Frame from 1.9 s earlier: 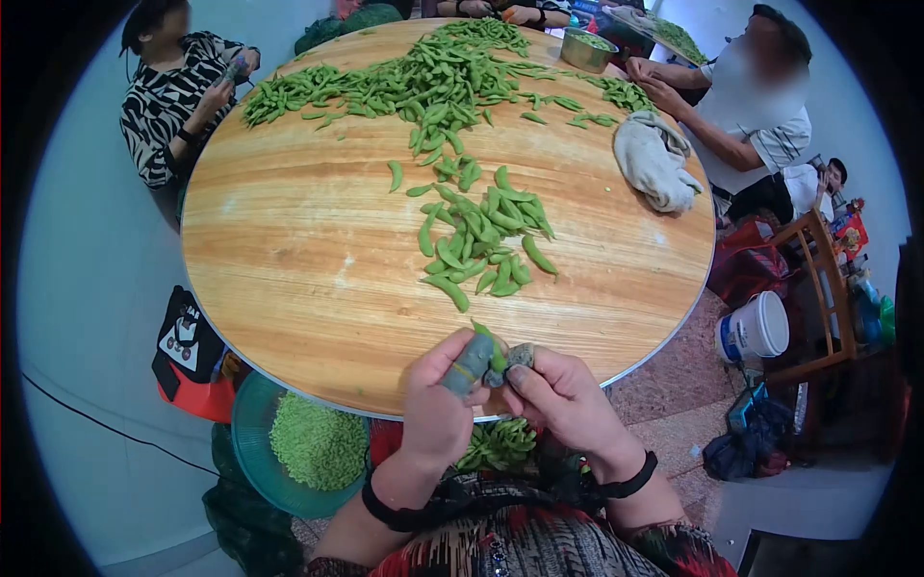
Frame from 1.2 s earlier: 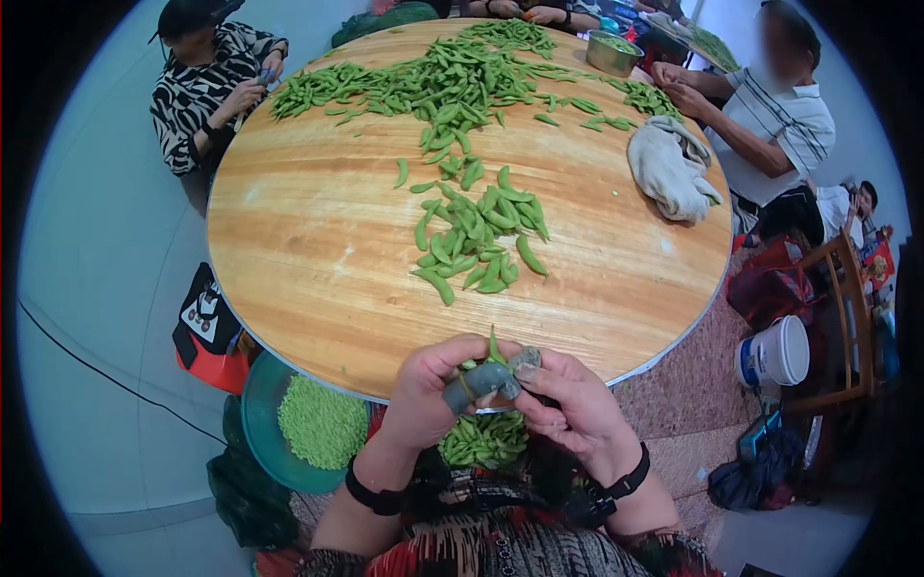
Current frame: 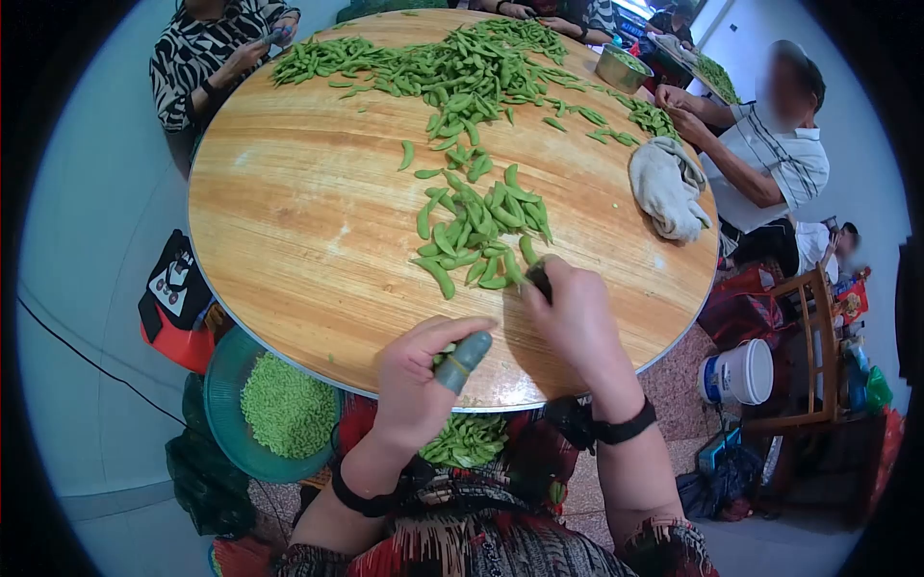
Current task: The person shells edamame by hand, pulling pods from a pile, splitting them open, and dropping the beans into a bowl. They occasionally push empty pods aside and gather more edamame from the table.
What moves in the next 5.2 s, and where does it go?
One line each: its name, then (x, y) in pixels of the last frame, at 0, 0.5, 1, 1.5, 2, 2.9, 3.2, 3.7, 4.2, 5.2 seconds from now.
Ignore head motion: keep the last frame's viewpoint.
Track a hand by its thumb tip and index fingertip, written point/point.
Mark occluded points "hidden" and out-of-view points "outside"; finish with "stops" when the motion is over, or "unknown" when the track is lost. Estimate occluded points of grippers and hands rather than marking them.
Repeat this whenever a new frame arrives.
green edamame pod: (514, 270) (496, 339) (503, 362) (509, 333) (523, 372) hidden hidden hidden hidden hidden
green edamame pod: (495, 283) (495, 283) (495, 283) (495, 283) (495, 283) (495, 283) (495, 283) (514, 321) (488, 359) (470, 331)
handful of shelled edamame beans: (440, 358) (459, 346) (467, 345) (476, 345) (462, 347) hidden hidden (470, 383) hidden hidden
left hand: (473, 346)/(482, 322) (496, 354)/(493, 333) (503, 371)/(503, 363) (499, 360)/(505, 324) (482, 349)/(492, 325) (460, 451)/(459, 451) (448, 459)/(450, 457) (507, 409)/(514, 375) (479, 348)/(480, 343) (451, 348)/(461, 313)
right hand: (526, 287)/(548, 287) (537, 342)/(515, 356) (527, 369)/(519, 385) (527, 350)/(517, 363) (524, 340)/(520, 338) (560, 368)/(549, 366) (546, 339)/(543, 321) (533, 342)/(524, 327) (522, 371)/(519, 408) (489, 345)/(485, 373)

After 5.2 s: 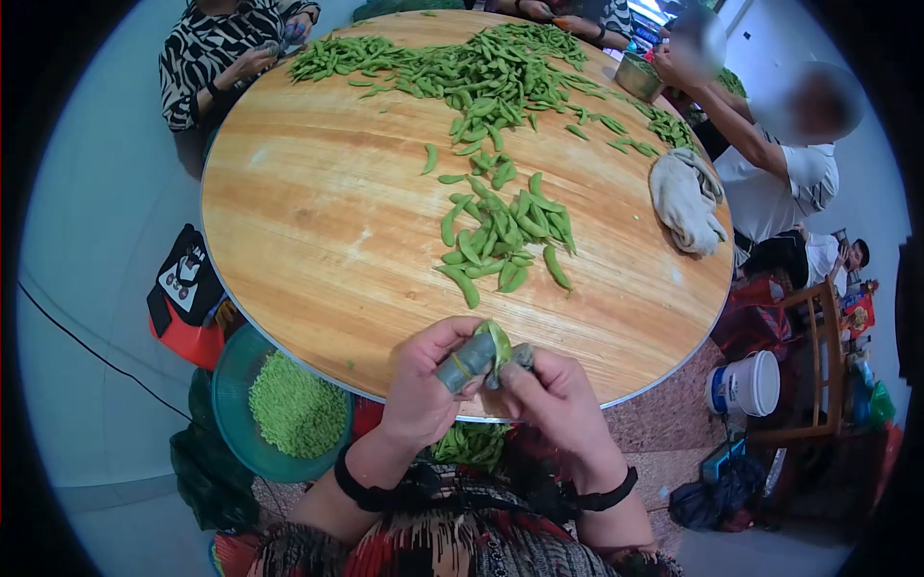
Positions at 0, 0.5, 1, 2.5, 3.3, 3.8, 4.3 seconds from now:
green edamame pod: (498, 345) (526, 443) hidden hidden hidden hidden hidden
green edamame pod: (515, 280) (515, 297) (517, 363) (463, 362) hidden hidden hidden
green edamame pod: (504, 276) (504, 276) (504, 276) (504, 276) (506, 349) (504, 362) (495, 365)
handful of shelled edamame beans: hidden hidden hidden hidden hidden (448, 359) (461, 373)
left hand: (478, 361)/(489, 325) (509, 435)/(534, 429) (497, 374)/(502, 345) (459, 360)/(466, 329) (479, 350)/(485, 329) (494, 360)/(492, 341) (505, 377)/(506, 355)
right hand: (516, 359)/(512, 387) (531, 315)/(543, 295) (534, 366)/(527, 378) (513, 328)/(530, 330) (503, 364)/(506, 361) (533, 365)/(519, 392) (513, 366)/(496, 378)

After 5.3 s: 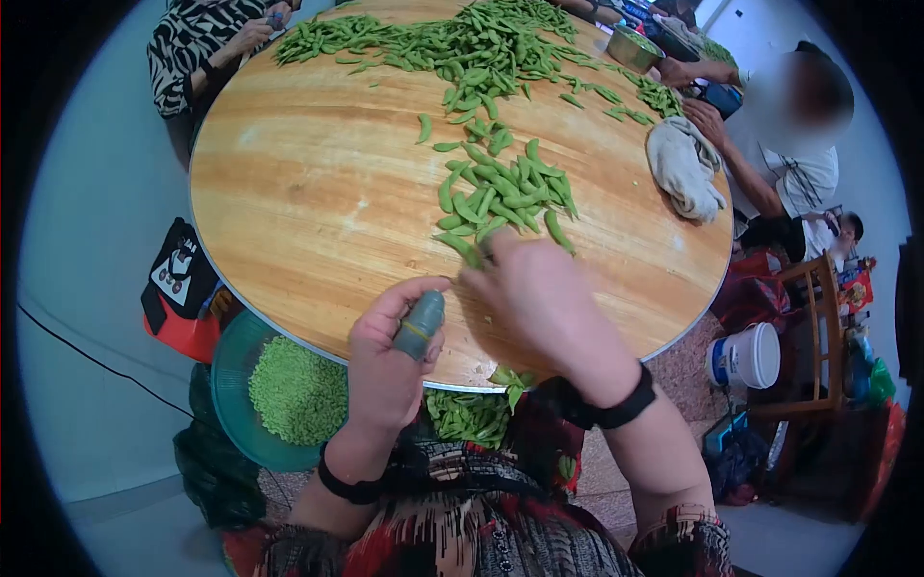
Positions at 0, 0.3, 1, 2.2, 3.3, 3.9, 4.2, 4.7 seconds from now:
long green edamame pod: (462, 248) (470, 291) (501, 312) (500, 322) (487, 316) (518, 334) hidden hidden
green edamame pod: hidden hidden (493, 227) (493, 227) (493, 227) (510, 248) (517, 257) (513, 305)
handful of shelled edamame beans: (445, 341) (439, 342) hidden hidden hidden hidden (465, 318) (477, 323)
left hand: (440, 329)/(448, 284) (444, 305)/(458, 275) (485, 304)/(492, 307) (504, 308)/(511, 296) (511, 357)/(510, 324) (487, 350)/(505, 324) (495, 325)/(507, 294) (508, 317)/(514, 305)
right hand: (489, 268)/(507, 261) (493, 308)/(507, 334) (525, 324)/(512, 348) (537, 324)/(538, 315) (532, 339)/(519, 347) (489, 230)/(513, 240) (536, 275)/(553, 282) (549, 333)/(542, 361)

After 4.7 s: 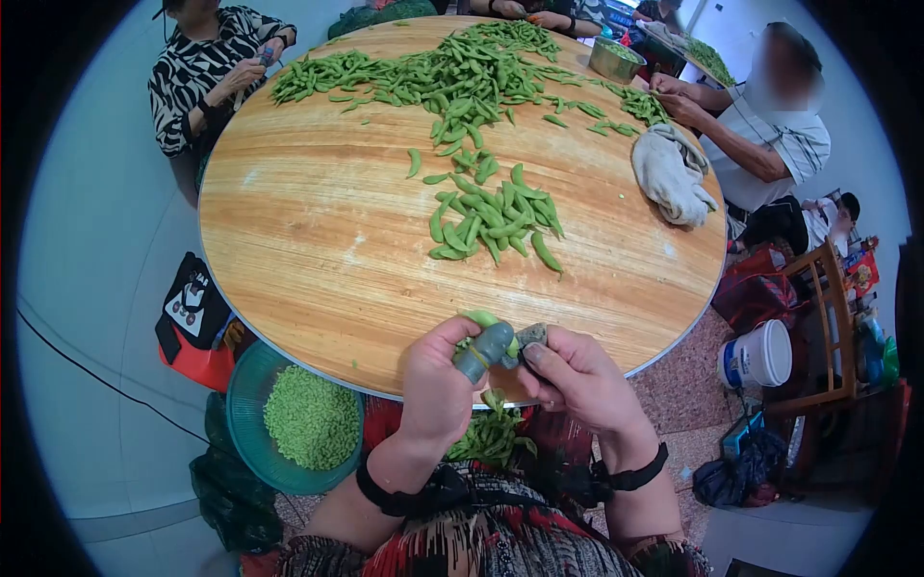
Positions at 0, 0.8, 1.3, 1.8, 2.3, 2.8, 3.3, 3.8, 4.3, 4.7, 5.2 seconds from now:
green edamame pod: (491, 326) (502, 334) (511, 351) (488, 373) (445, 414) (401, 417) hidden hidden hidden hidden hidden
curved green edamame pod: (544, 251) (544, 251) (544, 251) (544, 251) (544, 251) (544, 251) (544, 251) (544, 251) (499, 325) (515, 333) (534, 341)
handful of shelled edamame beans: (463, 345) (463, 351) (473, 367) (444, 367) (412, 402) (365, 429) (410, 395) (293, 417) hidden hidden hidden
left hand: (492, 338)/(497, 326) (496, 356)/(508, 318) (511, 372)/(516, 315) (492, 376)/(493, 332) (452, 397)/(446, 373) (386, 421)/(390, 407) (447, 401)/(447, 381) (302, 412)/(300, 389) (445, 399)/(461, 367) (524, 345)/(528, 331) (542, 354)/(546, 349)
right hand: (531, 350)/(526, 377) (536, 331)/(524, 349) (510, 325)/(499, 330) (498, 329)/(492, 326) (466, 375)/(466, 361) (421, 393)/(416, 381) (437, 386)/(443, 372) (511, 360)/(507, 342) (526, 338)/(524, 332) (565, 346)/(544, 364) (562, 356)/(556, 377)

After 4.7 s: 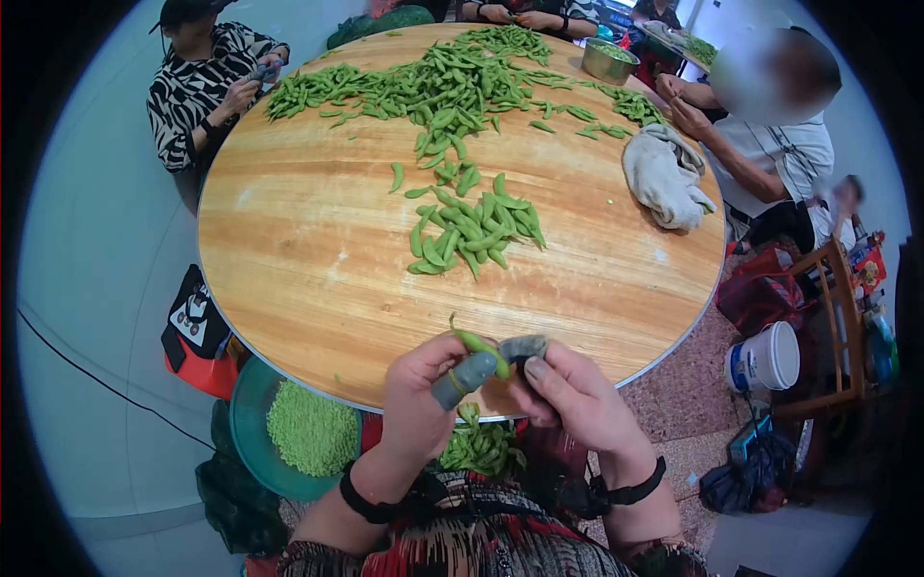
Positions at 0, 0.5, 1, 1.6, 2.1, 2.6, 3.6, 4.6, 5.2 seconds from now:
curved green edamame pod: (484, 349) (504, 356) (498, 343) (500, 343) (468, 409) hidden hidden hidden hidden
green edamame pod: hidden hidden hidden hidden (521, 223) (535, 230) (446, 335) (401, 322) (422, 353)
left hand: (487, 362)/(492, 348) (506, 371)/(512, 366) (509, 371)/(514, 333) (494, 362)/(504, 317) (460, 391)/(497, 348) (405, 322)/(408, 324) (450, 325)/(456, 327) (402, 344)/(409, 313) (443, 373)/(441, 357)
right hand: (530, 363)/(511, 381) (531, 372)/(525, 393) (527, 360)/(527, 375) (507, 359)/(524, 357) (487, 342)/(482, 326) (546, 241)/(558, 239) (485, 355)/(479, 393) (508, 340)/(513, 330) (478, 374)/(477, 404)

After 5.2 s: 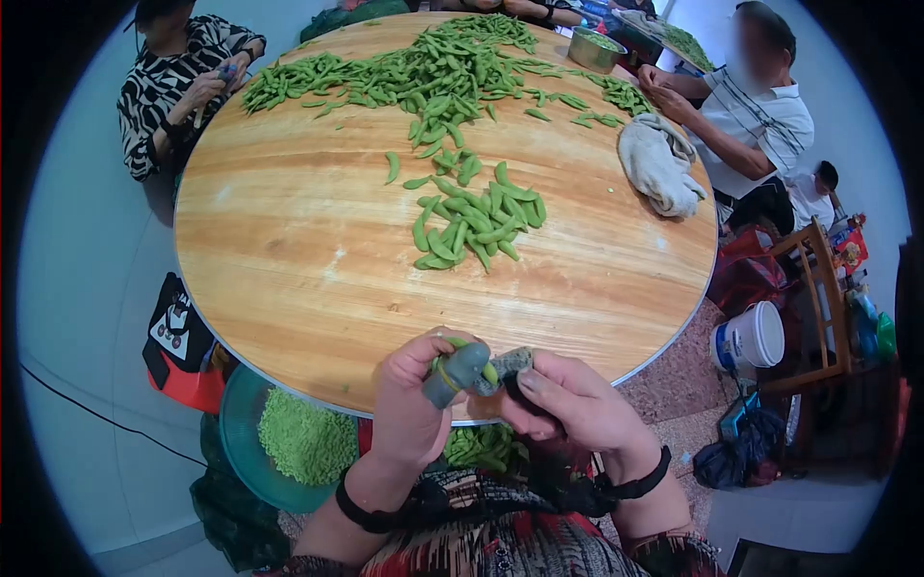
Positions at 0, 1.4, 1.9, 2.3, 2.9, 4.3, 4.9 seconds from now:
green edamame pod: (476, 361) (480, 407) hidden hidden hidden hidden hidden
green edamame pod: hidden (501, 280) (495, 332) (495, 379) (502, 398) hidden hidden
green edamame pod: hidden (500, 257) (500, 257) (500, 257) (500, 257) (501, 365) (481, 343)
left hand: (477, 377)/(474, 359) (484, 380)/(502, 377) (464, 353)/(471, 317) (472, 379)/(475, 357) (486, 422)/(489, 382) (480, 365)/(481, 346) (487, 353)/(479, 321)
right hand: (517, 375)/(516, 407) (521, 292)/(538, 285) (509, 344)/(515, 345) (519, 376)/(517, 408) (517, 382)/(510, 400) (532, 374)/(524, 402) (512, 356)/(504, 369)

